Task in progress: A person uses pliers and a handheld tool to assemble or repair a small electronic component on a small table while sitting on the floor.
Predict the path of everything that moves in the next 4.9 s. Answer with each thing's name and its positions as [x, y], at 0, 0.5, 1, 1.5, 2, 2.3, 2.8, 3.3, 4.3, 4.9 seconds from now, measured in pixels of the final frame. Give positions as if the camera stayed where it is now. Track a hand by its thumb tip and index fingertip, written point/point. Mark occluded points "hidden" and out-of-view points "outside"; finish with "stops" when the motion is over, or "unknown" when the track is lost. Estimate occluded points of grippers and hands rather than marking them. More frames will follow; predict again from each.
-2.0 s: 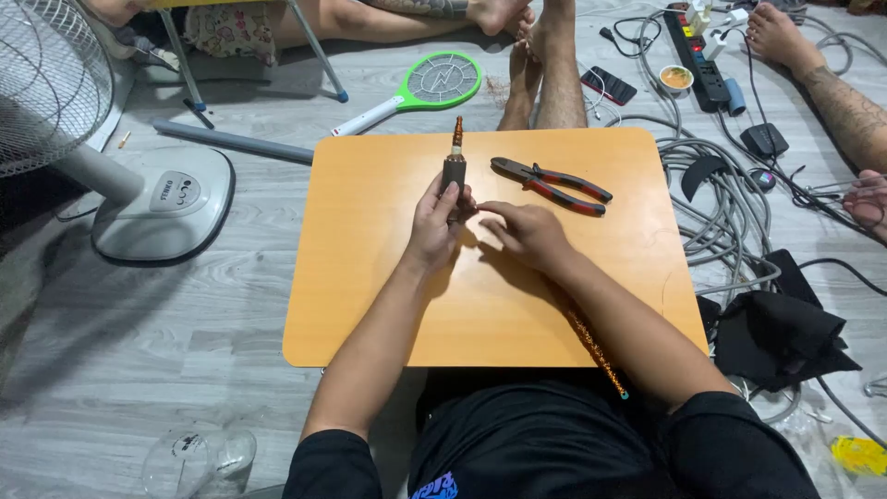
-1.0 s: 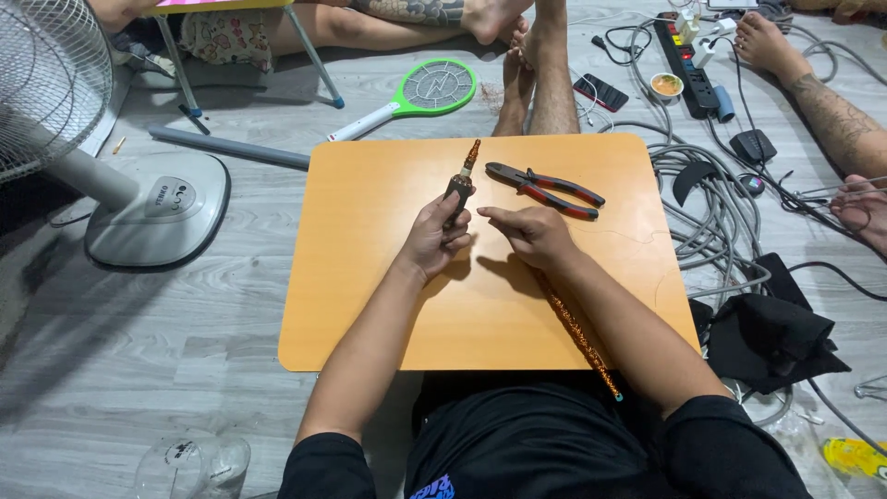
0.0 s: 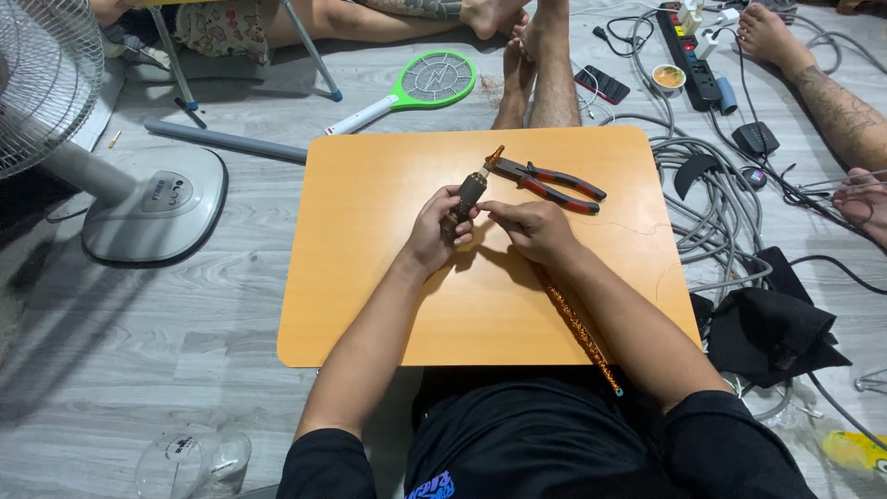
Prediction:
small motor armature with copper windings: [470, 191] [470, 188] [473, 188] [473, 195] [477, 188] [478, 189] [476, 189] [473, 187] [475, 197] [490, 217]
left hand: [456, 188]/[464, 187] [456, 185]/[465, 191] [452, 184]/[463, 197] [453, 186]/[476, 208] [466, 192]/[475, 198] [463, 192]/[476, 202] [456, 186]/[461, 196] [454, 184]/[453, 196] [457, 184]/[454, 198] [481, 228]/[473, 214]
right hand: [494, 215]/[480, 202] [491, 216]/[478, 202] [489, 218]/[476, 205] [487, 217]/[475, 209] [489, 215]/[478, 205] [488, 215]/[475, 204] [486, 221]/[472, 206] [485, 220]/[475, 208] [488, 222]/[481, 229] [486, 229]/[510, 241]

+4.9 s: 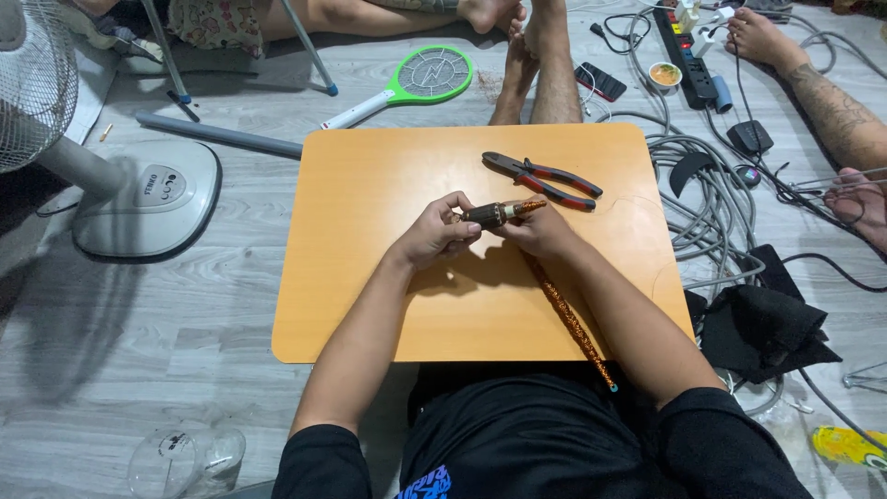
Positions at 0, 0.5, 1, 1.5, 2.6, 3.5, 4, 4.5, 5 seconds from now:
small motor armature with copper windings: [488, 215] [493, 231] [492, 236] [478, 194] stops
left hand: [479, 226]/[471, 212] [484, 244]/[481, 222] [487, 256]/[482, 229] [475, 215]/[460, 193] [474, 209]/[458, 189] [476, 207]/[459, 188] [476, 208]/[457, 189] [478, 210]/[459, 190] [482, 216]/[463, 190]
right hand: [484, 226]/[508, 239] [497, 219]/[488, 217] [497, 218]/[489, 216] [490, 212]/[481, 199] [486, 212]/[475, 200] [492, 209]/[479, 200] stops

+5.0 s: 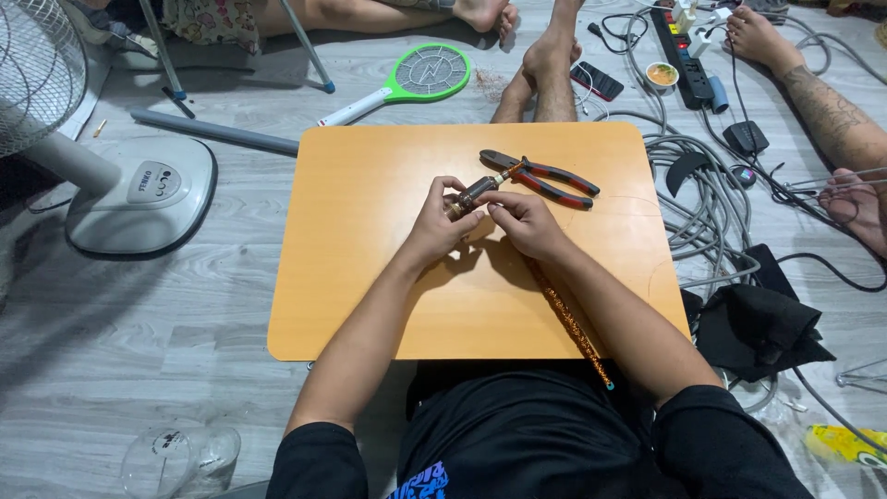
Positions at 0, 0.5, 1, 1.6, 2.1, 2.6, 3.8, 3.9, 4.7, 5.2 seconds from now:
small motor armature with copper windings: [475, 193] [477, 187] [461, 179] [461, 179] [466, 180] [461, 180] [462, 181] [465, 181] stops
left hand: [481, 216]/[461, 189] [460, 186]/[459, 189] [443, 173]/[445, 186] [440, 173]/[444, 186] [456, 181]/[451, 188] [444, 181]/[449, 185] [459, 188]/[451, 192] [458, 187]/[451, 192] [459, 192]/[454, 195] [457, 190]/[462, 191]

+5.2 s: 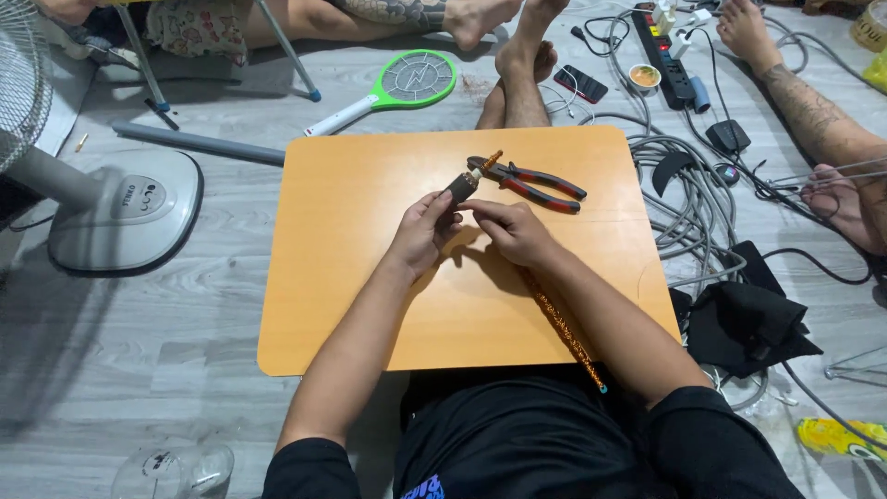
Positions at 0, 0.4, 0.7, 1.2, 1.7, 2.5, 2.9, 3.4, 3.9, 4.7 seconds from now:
small motor armature with copper windings: [460, 190] [461, 191] [456, 192] [452, 190] [454, 190] [454, 188] [452, 190] [450, 189] [453, 193] [483, 248]
left hand: [447, 196]/[453, 197] [446, 189]/[444, 179] [438, 189]/[443, 185] [440, 187]/[435, 189] [440, 191]/[438, 186] [442, 190]/[439, 184] [440, 190]/[436, 184] [436, 188]/[435, 183] [436, 189]/[435, 187] [475, 244]/[479, 229]
right hand: [480, 220]/[459, 204] [477, 220]/[458, 205] [476, 221]/[456, 208] [475, 228]/[453, 207] [476, 223]/[454, 202] [477, 227]/[454, 201] [477, 227]/[454, 205] [477, 225]/[456, 208] [477, 223]/[460, 213] [488, 229]/[487, 236]

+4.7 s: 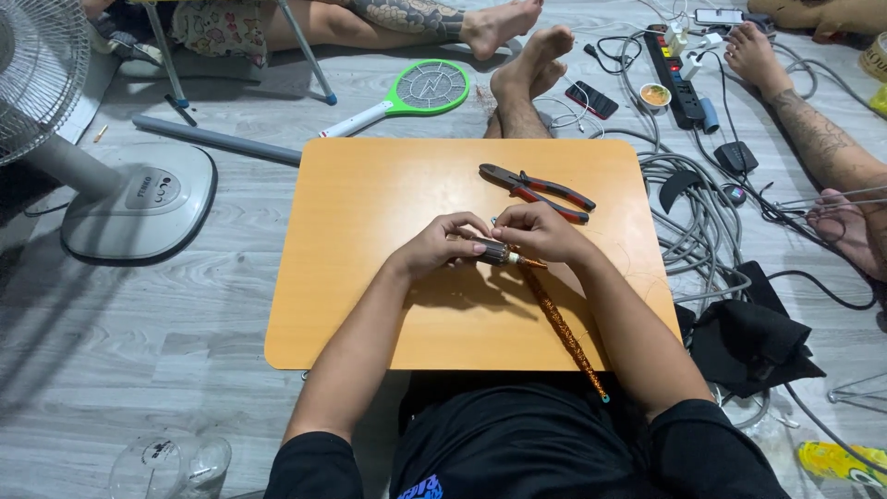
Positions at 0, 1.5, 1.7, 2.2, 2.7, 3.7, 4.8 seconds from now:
small motor armature with copper windings: [492, 252] [481, 210] [480, 208] [480, 207] [479, 211] [462, 212] [413, 170]
left hand: [484, 249]/[488, 234] [481, 223]/[471, 207] [482, 224]/[472, 203] [482, 226]/[468, 196] [467, 211]/[466, 202] [450, 202]/[451, 202] [396, 169]/[399, 176]
right hand: [498, 234]/[496, 241] [487, 223]/[486, 185] [488, 221]/[491, 178] [487, 221]/[486, 189] [485, 222]/[483, 194] [563, 162]/[552, 166] [645, 140]/[627, 144]

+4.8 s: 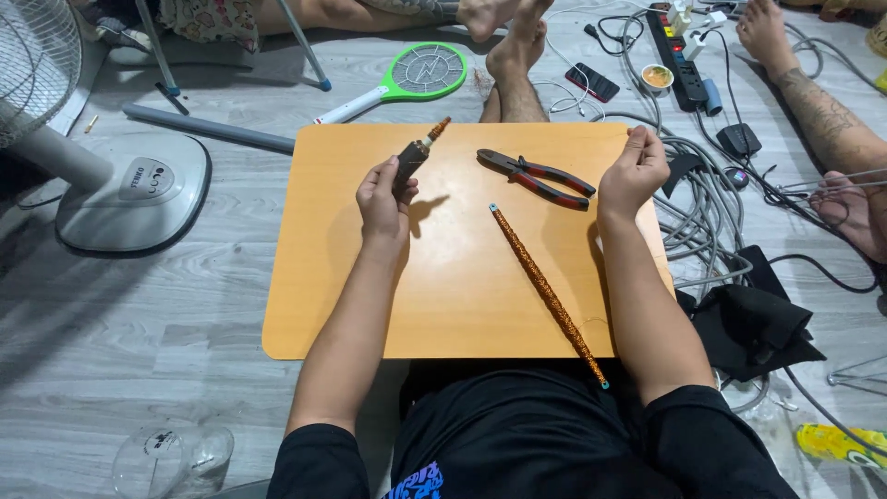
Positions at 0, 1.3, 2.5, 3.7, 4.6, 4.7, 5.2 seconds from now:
small motor armature with copper windings: [410, 159] [458, 181] [457, 178] [470, 180] [470, 188] stops
left hand: [393, 159]/[396, 165] [442, 178]/[450, 173] [439, 174]/[448, 174] [450, 183]/[456, 184] [452, 182]/[461, 196] [454, 182]/[462, 196] [452, 182]/[451, 194]
right hand: [645, 126]/[627, 131] [475, 212]/[478, 186] [474, 217]/[455, 200] [483, 210]/[464, 196] [481, 213]/[470, 203] stops

